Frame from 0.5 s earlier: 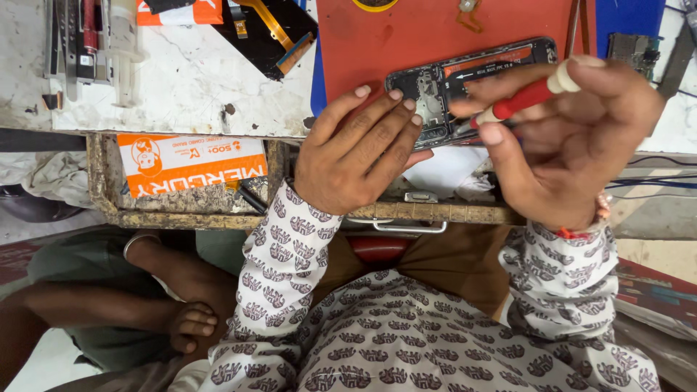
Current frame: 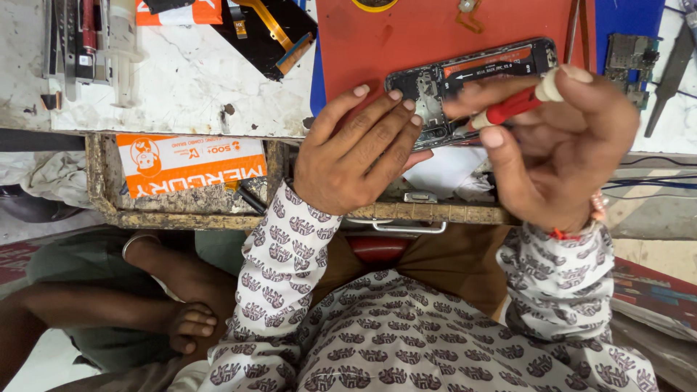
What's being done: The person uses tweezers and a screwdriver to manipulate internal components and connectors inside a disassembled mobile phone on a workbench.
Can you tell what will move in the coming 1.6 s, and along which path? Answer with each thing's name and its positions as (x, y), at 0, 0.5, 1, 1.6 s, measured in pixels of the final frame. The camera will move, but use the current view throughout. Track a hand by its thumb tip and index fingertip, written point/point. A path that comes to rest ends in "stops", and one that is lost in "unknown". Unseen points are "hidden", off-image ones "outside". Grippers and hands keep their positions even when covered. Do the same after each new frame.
red and white screwdriver: (510, 108) (516, 117) (524, 118) (564, 23)
right hand: (466, 142)/(555, 91) (481, 132)/(577, 93) (487, 128)/(601, 91) (565, 24)/(584, 18)

